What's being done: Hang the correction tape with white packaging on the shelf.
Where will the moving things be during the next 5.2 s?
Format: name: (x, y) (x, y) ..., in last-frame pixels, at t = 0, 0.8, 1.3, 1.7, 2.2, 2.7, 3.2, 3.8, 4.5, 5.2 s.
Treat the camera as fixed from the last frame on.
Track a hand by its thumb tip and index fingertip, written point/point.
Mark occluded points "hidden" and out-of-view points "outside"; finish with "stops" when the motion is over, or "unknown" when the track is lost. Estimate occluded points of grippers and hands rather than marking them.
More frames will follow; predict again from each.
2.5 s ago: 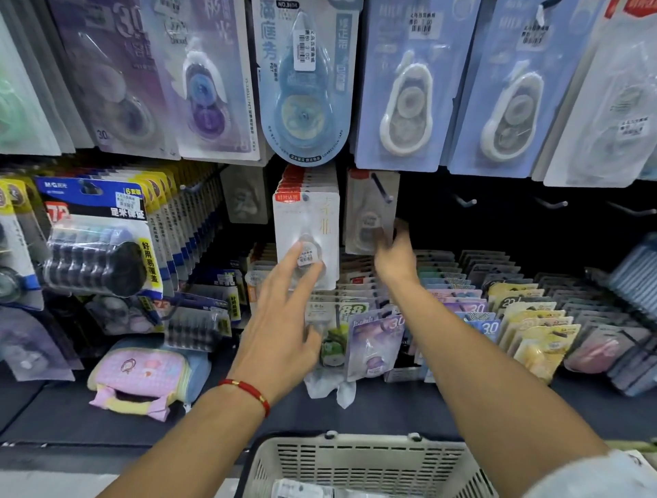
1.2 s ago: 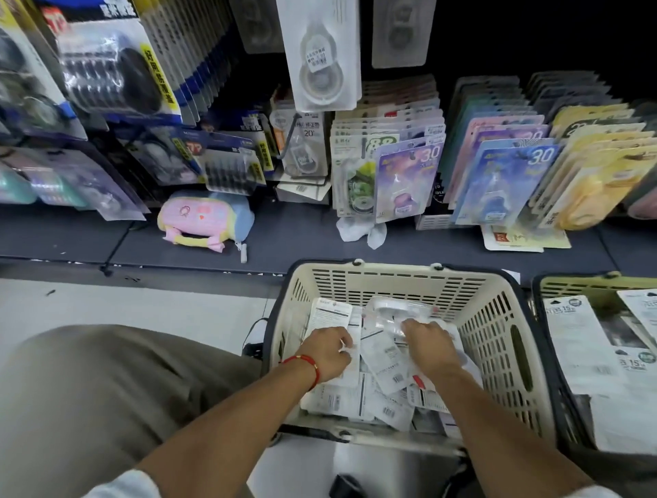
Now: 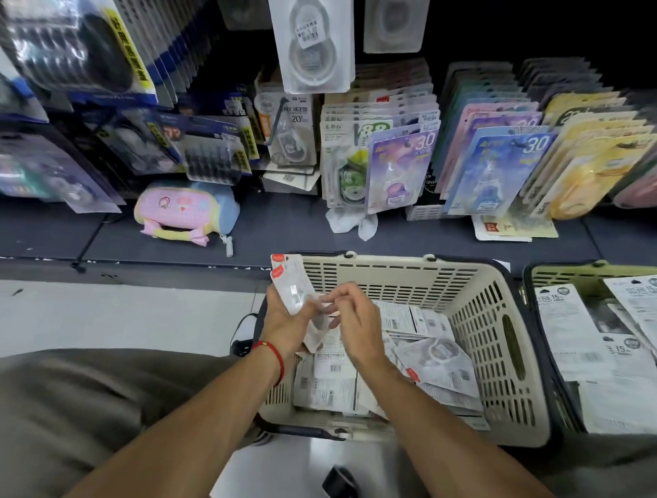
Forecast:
white correction tape pack: hidden (384, 280) outside outside outside outside outside outside hidden hidden
white correction tape pack: (301, 301) (304, 262) outside outside outside outside hidden outside outside outside
white correction tape pack: (292, 279) (278, 265) (296, 69) (232, 10) (220, 3) (259, 30) (271, 32) (285, 43) (284, 49) (416, 15)
left hand: (314, 296)/(294, 279) (317, 266)/(300, 251) (360, 87)/(336, 35) (310, 52)/(273, 1) (294, 54)/outside (327, 77)/(295, 15) (339, 68)/(327, 34) (302, 64)/(302, 43) (310, 87)/(294, 37) (374, 118)/(368, 35)
right hand: (341, 297)/(329, 299) (394, 281)/(388, 276) (394, 50)/(391, 57) outside (436, 34)/(439, 32) (409, 23)/(424, 27) (346, 107)/(357, 90) (439, 62)/(440, 59) (407, 43)/(422, 60) (435, 25)/(422, 39)

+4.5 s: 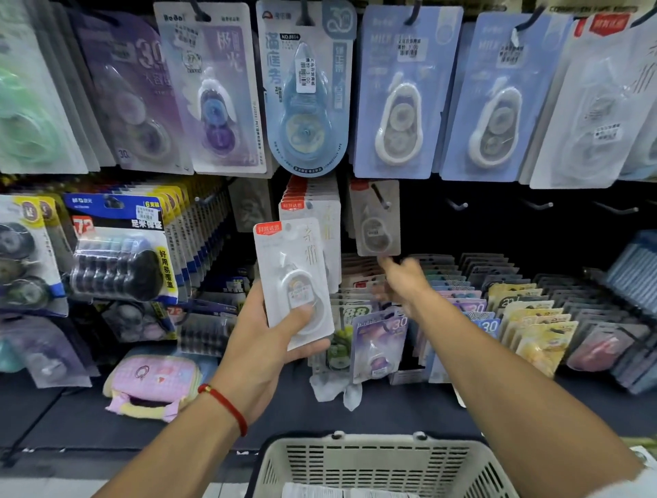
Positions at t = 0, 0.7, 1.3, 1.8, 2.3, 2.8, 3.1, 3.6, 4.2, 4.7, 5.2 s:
white correction tape pack: (294, 282) (382, 267) (393, 255) (378, 226) (374, 209) (363, 213) stops
left hand: (312, 307)/(301, 273) (363, 332)/(355, 277) (378, 328)/(361, 263) (318, 318)/(313, 260) (316, 325)/(321, 258) (311, 335)/(328, 281) (318, 493)/(350, 476) outside outside outside outside
right hand: (377, 254)/(389, 262) (401, 277)/(392, 277) (413, 256)/(407, 266) (388, 238)/(393, 234) (359, 261)/(356, 229) (382, 289)/(374, 283) (422, 484)/(428, 486) outside outside outside outside

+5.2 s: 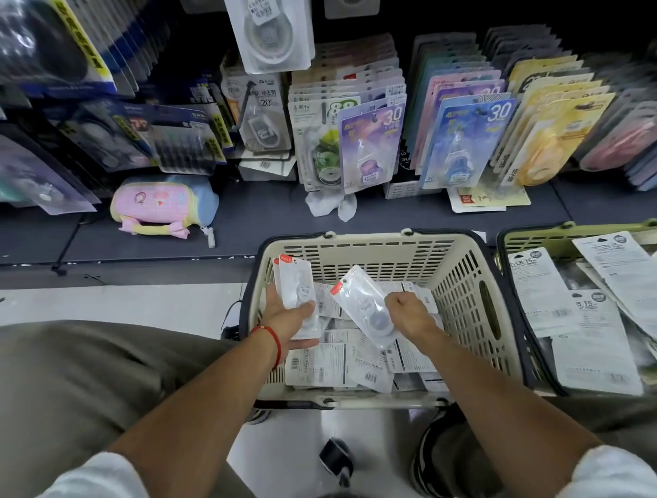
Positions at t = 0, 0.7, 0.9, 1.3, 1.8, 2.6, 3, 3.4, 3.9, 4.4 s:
white correction tape pack: hidden (376, 295) (384, 295) (416, 258) (415, 119) outside outside outside outside outside
white correction tape pack: (365, 306) (321, 293) (322, 292) (329, 252) hidden hidden outside outside outside hidden
white correction tape pack: (299, 296) hidden hidden hidden hidden hidden hidden hidden hidden outside
white correction tape pack: (280, 291) (293, 289) (294, 287) (304, 249) (319, 111) outside outside outside outside outside
left hand: (317, 306)/(297, 283) (332, 319)/(313, 282) (331, 319)/(311, 281) (345, 283)/(320, 238) (392, 169)/(350, 91) (255, 1)/outside (234, 7)/outside (248, 6)/outside (290, 38)/outside outside
right hand: (391, 301)/(391, 312) (387, 309)/(385, 285) (411, 312)/(402, 292) (414, 221)/(427, 237) (390, 45)/(418, 68) outside outside outside outside/(294, 1) outside

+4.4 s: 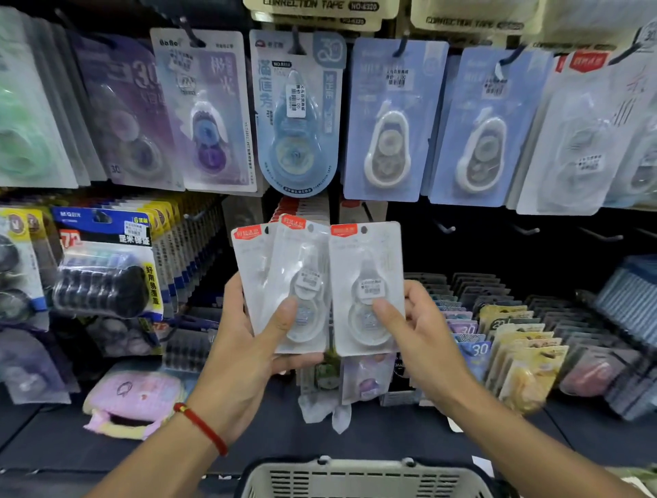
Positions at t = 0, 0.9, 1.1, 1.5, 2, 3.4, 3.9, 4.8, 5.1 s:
white correction tape pack: (366, 287) (340, 243) (352, 226) (352, 226) (352, 226) hidden hidden hidden hidden
white correction tape pack: (300, 285) (287, 286) (294, 288) (327, 296) (386, 281) (363, 222) (363, 222) hidden hidden
white correction tape pack: (251, 278) (236, 277) (241, 280) (271, 288) (282, 296) (331, 307) (378, 282) (356, 244) (356, 245)
left hand: (293, 300)/(270, 261) (283, 301)/(265, 261) (292, 308)/(277, 264) (316, 318)/(298, 273) (295, 323)/(277, 277) (337, 330)/(330, 299) (359, 354)/(346, 292) (302, 339)/(297, 278) (298, 347)/(299, 284)
right hand: (377, 300)/(375, 290) (372, 253)/(379, 248) (372, 259)/(387, 264) (340, 318)/(329, 304) (394, 297)/(385, 282) (343, 323)/(337, 297) (394, 284)/(384, 271) (370, 263)/(389, 256) (368, 295)/(361, 265)

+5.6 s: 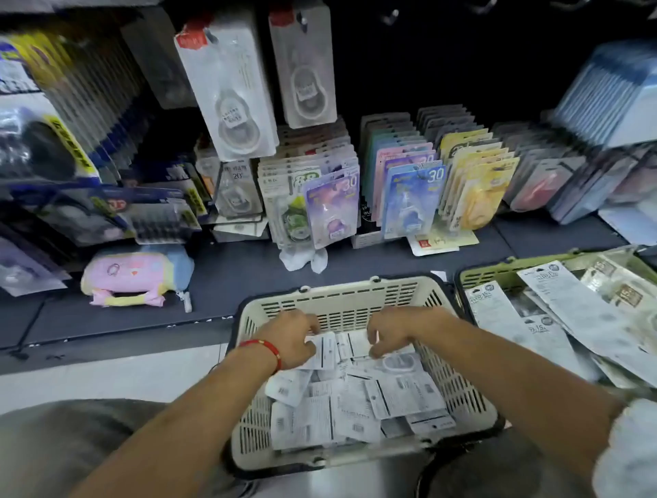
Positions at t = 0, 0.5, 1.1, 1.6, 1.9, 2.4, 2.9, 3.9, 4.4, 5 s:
white correction tape pack: hidden hidden hidden hidden hidden hidden (371, 345) (302, 180) (297, 52) (290, 59)
white correction tape pack: hidden hidden hidden hidden (373, 347) (329, 348) (301, 358) (292, 210) (225, 105) (222, 107)
white correction tape pack: hidden hidden hidden (311, 348) (292, 359) (299, 346) (279, 354) (281, 207) (190, 109) (187, 106)
white correction tape pack: hidden (382, 352) (289, 360) (287, 346) (268, 350) (284, 342) (269, 351) (262, 211) (158, 99) (158, 102)
left hand: (309, 343)/(316, 329) (333, 369)/(320, 347) (293, 361)/(289, 346) (328, 356)/(312, 347) (308, 373)/(291, 355) (315, 353)/(307, 348) (310, 375)/(289, 351) (327, 224)/(290, 191) (236, 128)/(191, 97) (236, 130)/(196, 97)
right hand: (372, 353)/(381, 344) (385, 332)/(389, 344) (342, 400)/(358, 382) (335, 352)/(329, 338) (374, 363)/(371, 338) (340, 336)/(333, 340) (369, 365)/(376, 342) (345, 204)/(346, 187) (337, 114)/(344, 80) (320, 99)/(331, 79)

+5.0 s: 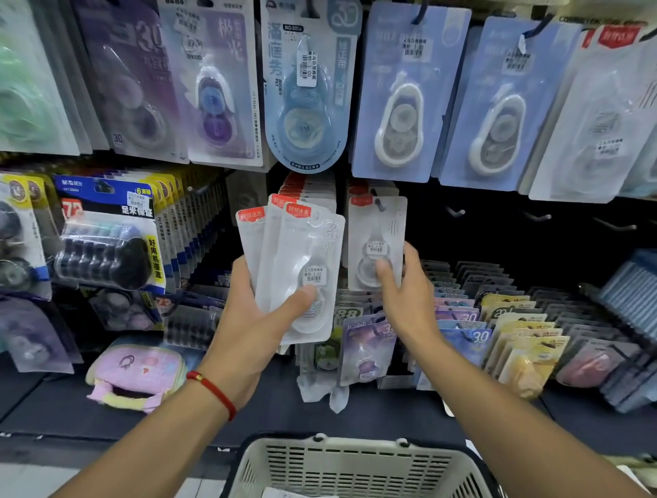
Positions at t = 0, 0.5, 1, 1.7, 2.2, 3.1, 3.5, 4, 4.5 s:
white correction tape pack: (376, 243) (383, 202) (383, 202) hidden hidden hidden hidden hidden hidden
white correction tape pack: (308, 273) (339, 288) (380, 269) (372, 236) (378, 230) (378, 230) hidden hidden hidden
white correction tape pack: (270, 255) (302, 266) (296, 261) (298, 267) (324, 286) (385, 264) (378, 202) stops
white correction tape pack: (250, 254) (279, 264) (248, 250) (252, 254) (277, 271) (285, 282) (295, 290) (361, 278) (384, 264)
left hand: (313, 291)/(281, 249) (343, 309)/(310, 262) (299, 273)/(282, 249) (302, 281)/(286, 254) (331, 298)/(309, 265) (299, 301)/(286, 267) (302, 311)/(295, 276) (341, 329)/(328, 282) (351, 357)/(351, 285)
right hand: (381, 257)/(392, 240) (369, 300)/(360, 296) (389, 296)/(390, 292) (376, 259)/(384, 265) (338, 313)/(343, 301) (395, 271)/(402, 264) (378, 273)/(397, 276) (370, 291)/(369, 288) (399, 262)/(392, 265)

